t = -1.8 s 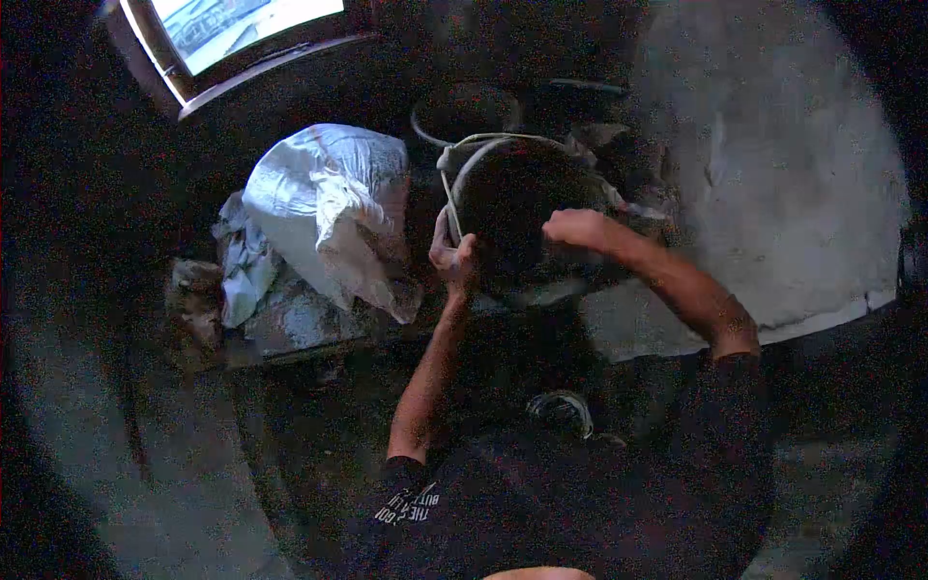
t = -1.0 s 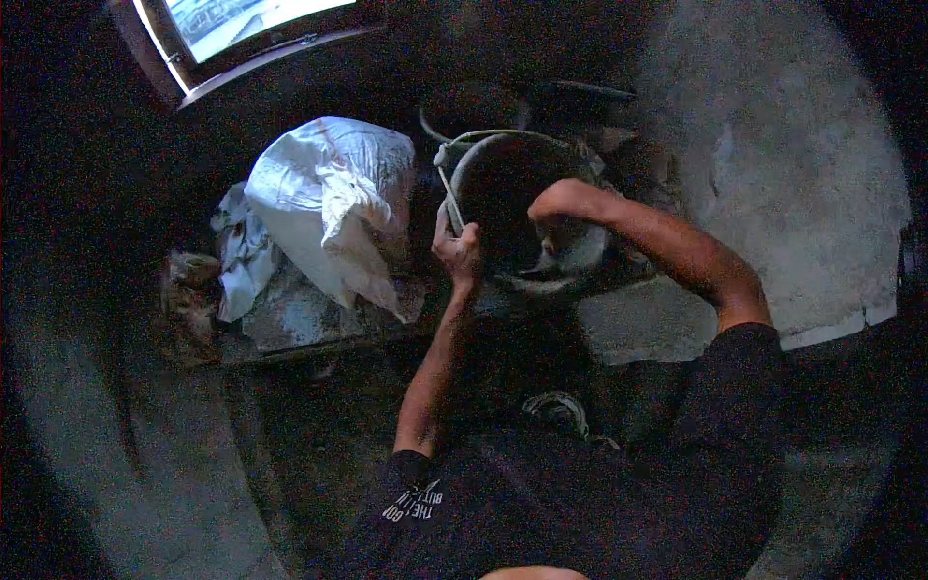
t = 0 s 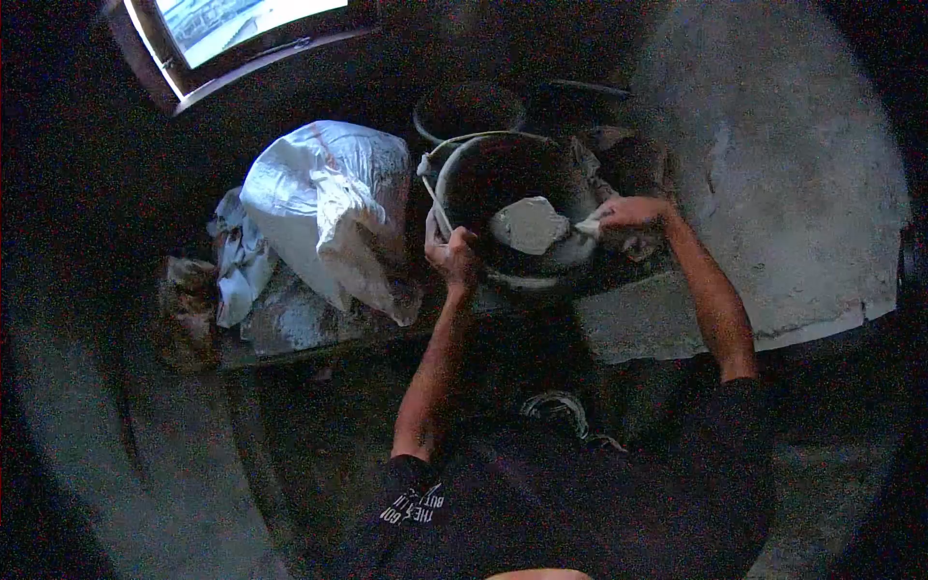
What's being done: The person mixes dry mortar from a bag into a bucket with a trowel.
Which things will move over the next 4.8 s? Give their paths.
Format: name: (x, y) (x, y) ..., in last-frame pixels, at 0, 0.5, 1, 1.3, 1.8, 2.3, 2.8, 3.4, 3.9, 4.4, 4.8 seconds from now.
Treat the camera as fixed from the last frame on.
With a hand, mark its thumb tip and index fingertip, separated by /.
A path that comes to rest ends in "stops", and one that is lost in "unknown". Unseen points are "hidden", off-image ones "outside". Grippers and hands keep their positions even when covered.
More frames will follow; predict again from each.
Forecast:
metal trowel with pale handle: (548, 226) (536, 217) (576, 229) (588, 265) (631, 300) (578, 247) (633, 286) (570, 249) (562, 263) (574, 287) (622, 293)
left hand: (460, 228)/(448, 211) (451, 215)/(438, 201) (450, 213)/(436, 197) (456, 211)/(442, 195) (449, 214)/(437, 203) (452, 213)/(434, 198) (454, 213)/(436, 198) (452, 212)/(439, 199) (454, 210)/(442, 197) (451, 211)/(439, 198) (451, 206)/(442, 189)
right hand: (603, 231)/(592, 229) (582, 226)/(577, 225) (612, 264)/(617, 246) (610, 302)/(618, 286) (642, 338)/(652, 322) (599, 287)/(611, 265) (637, 325)/(651, 302) (583, 300)/(572, 306) (567, 310)/(558, 303) (573, 334)/(569, 326) (627, 334)/(641, 323)

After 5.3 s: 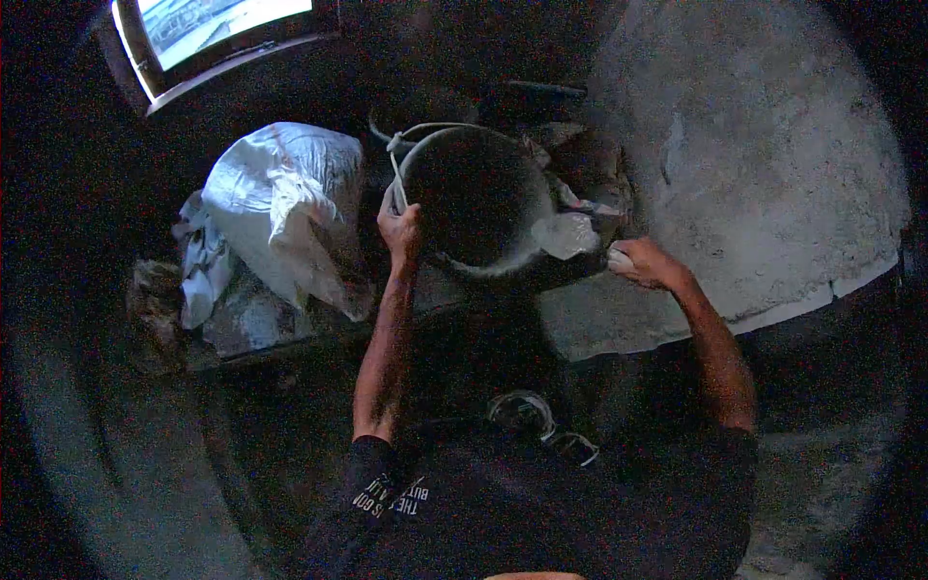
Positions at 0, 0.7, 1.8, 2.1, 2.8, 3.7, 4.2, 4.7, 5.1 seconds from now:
mortar-stained black bucket with wire handle: (473, 202) (494, 208) (459, 196) (450, 192) (455, 190) (467, 191) stops
metal trowel with pale handle: (581, 242) (549, 286) (503, 210) (501, 173) (502, 209) hidden hidden hidden hidden
left hand: (414, 204)/(402, 183) (437, 210)/(425, 182) (404, 209)/(388, 190) (399, 201)/(384, 186) (399, 205)/(385, 189) (407, 196)/(395, 189) (405, 203)/(395, 191) stops
right hand: (614, 265)/(617, 254) (577, 320)/(586, 319) (546, 234)/(546, 210) (541, 212)/(539, 188) (545, 235)/(551, 211) (587, 191)/(585, 183) (572, 197)/(575, 195) (565, 201)/(565, 208) (554, 200)/(553, 201)

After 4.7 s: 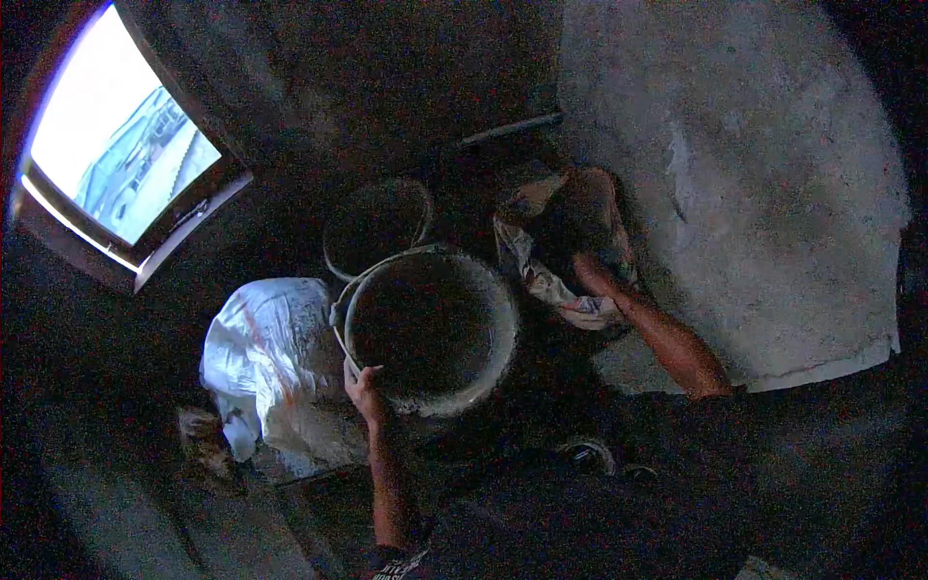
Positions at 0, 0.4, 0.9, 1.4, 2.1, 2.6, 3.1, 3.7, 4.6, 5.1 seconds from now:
mortar-stained black bucket with wire handle: (431, 332) (431, 332) (431, 332) (429, 333) (429, 333) (422, 340) (416, 344) (414, 348) (421, 341) (425, 337)
metal trowel with pale handle: hidden hidden hidden hidden (588, 245) (481, 311) (437, 342) (459, 331) (441, 320) (570, 264)
right hand: (570, 264)/(572, 270) (560, 262)/(560, 261) (562, 275)/(559, 267) (564, 279)/(557, 268) (605, 272)/(614, 255) (526, 332)/(528, 314) (468, 357)/(462, 331) (496, 347)/(495, 327) (488, 350)/(477, 328) (604, 302)/(612, 276)

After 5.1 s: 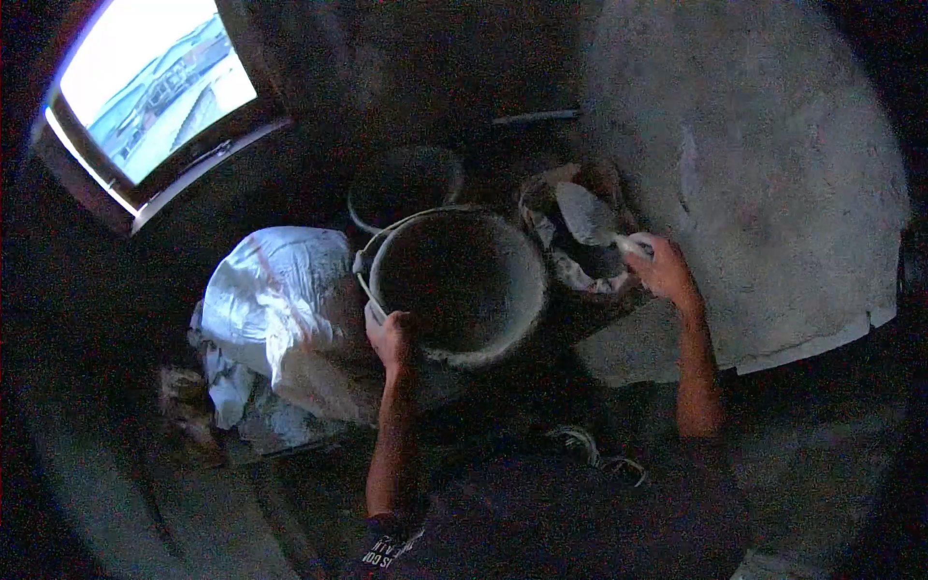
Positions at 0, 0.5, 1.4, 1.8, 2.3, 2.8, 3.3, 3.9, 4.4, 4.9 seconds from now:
metal trowel with pale handle: (599, 226) hidden hidden (570, 251) (587, 239) (607, 224) (496, 290) (474, 291) (496, 270) (489, 265)
right hand: (628, 259)/(633, 240) (591, 240)/(591, 228) (575, 254)/(568, 241) (569, 265)/(567, 250) (593, 245)/(594, 252) (644, 241)/(644, 245) (540, 305)/(539, 292) (518, 309)/(517, 286) (532, 293)/(535, 274) (530, 292)/(523, 267)

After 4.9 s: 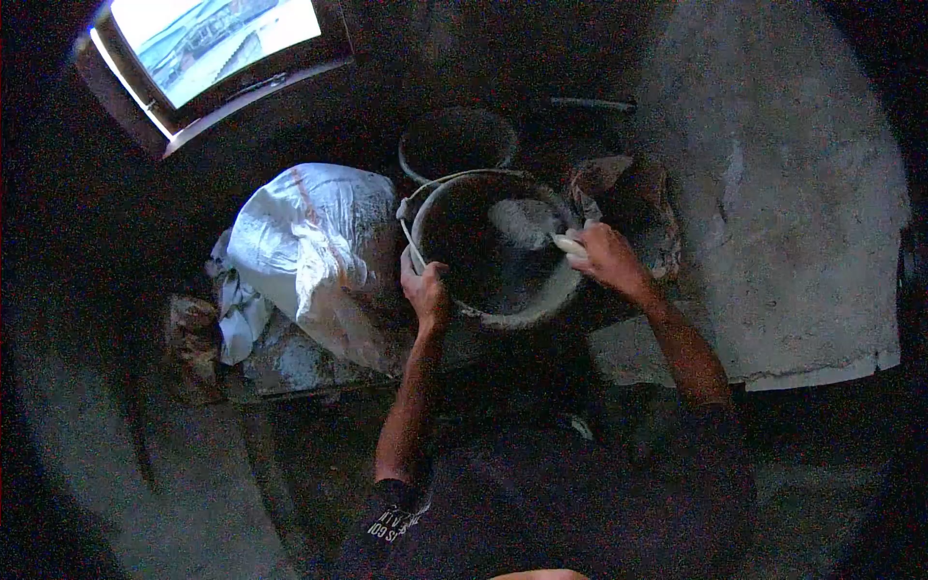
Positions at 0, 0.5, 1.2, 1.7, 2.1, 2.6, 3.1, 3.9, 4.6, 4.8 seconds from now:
metal trowel with pale handle: (538, 229) (533, 218) (659, 214) hidden hidden hidden hidden (637, 234) (623, 222) (568, 234)
right hand: (574, 262)/(571, 237) (579, 257)/(569, 232) (678, 248)/(683, 236) (621, 233)/(622, 222) (618, 241)/(618, 228) (604, 241)/(604, 222) (628, 257)/(625, 238) (644, 242)/(644, 245) (660, 248)/(654, 245) (611, 260)/(601, 243)

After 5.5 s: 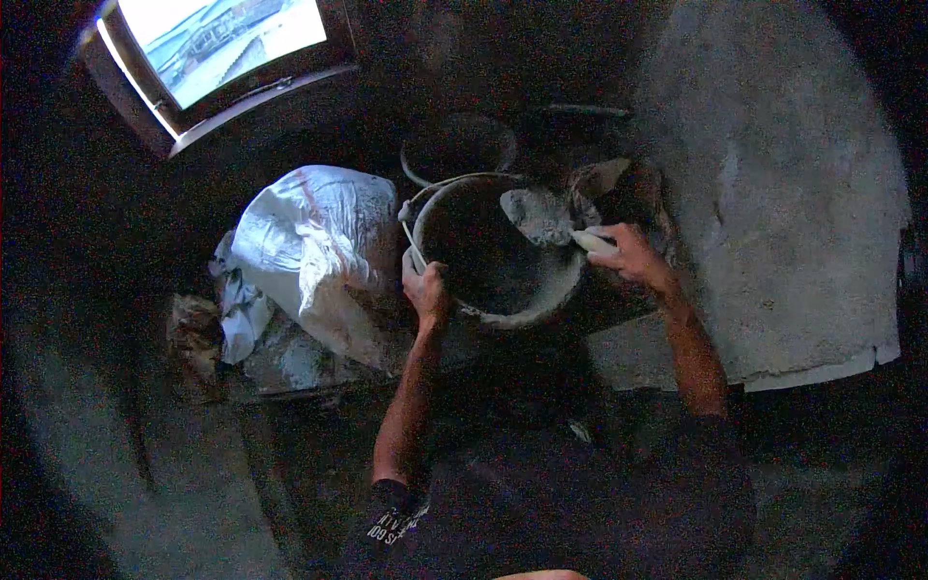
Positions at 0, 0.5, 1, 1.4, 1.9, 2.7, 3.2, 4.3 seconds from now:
metal trowel with pale handle: (554, 228) (507, 245) (521, 242) (540, 227) (524, 228) (516, 259) (505, 237) (516, 280)
right hand: (590, 258)/(588, 232) (537, 271)/(533, 248) (554, 270)/(553, 244) (576, 249)/(573, 241) (560, 249)/(558, 243) (541, 262)/(543, 263) (525, 248)/(526, 245) (524, 265)/(530, 261)

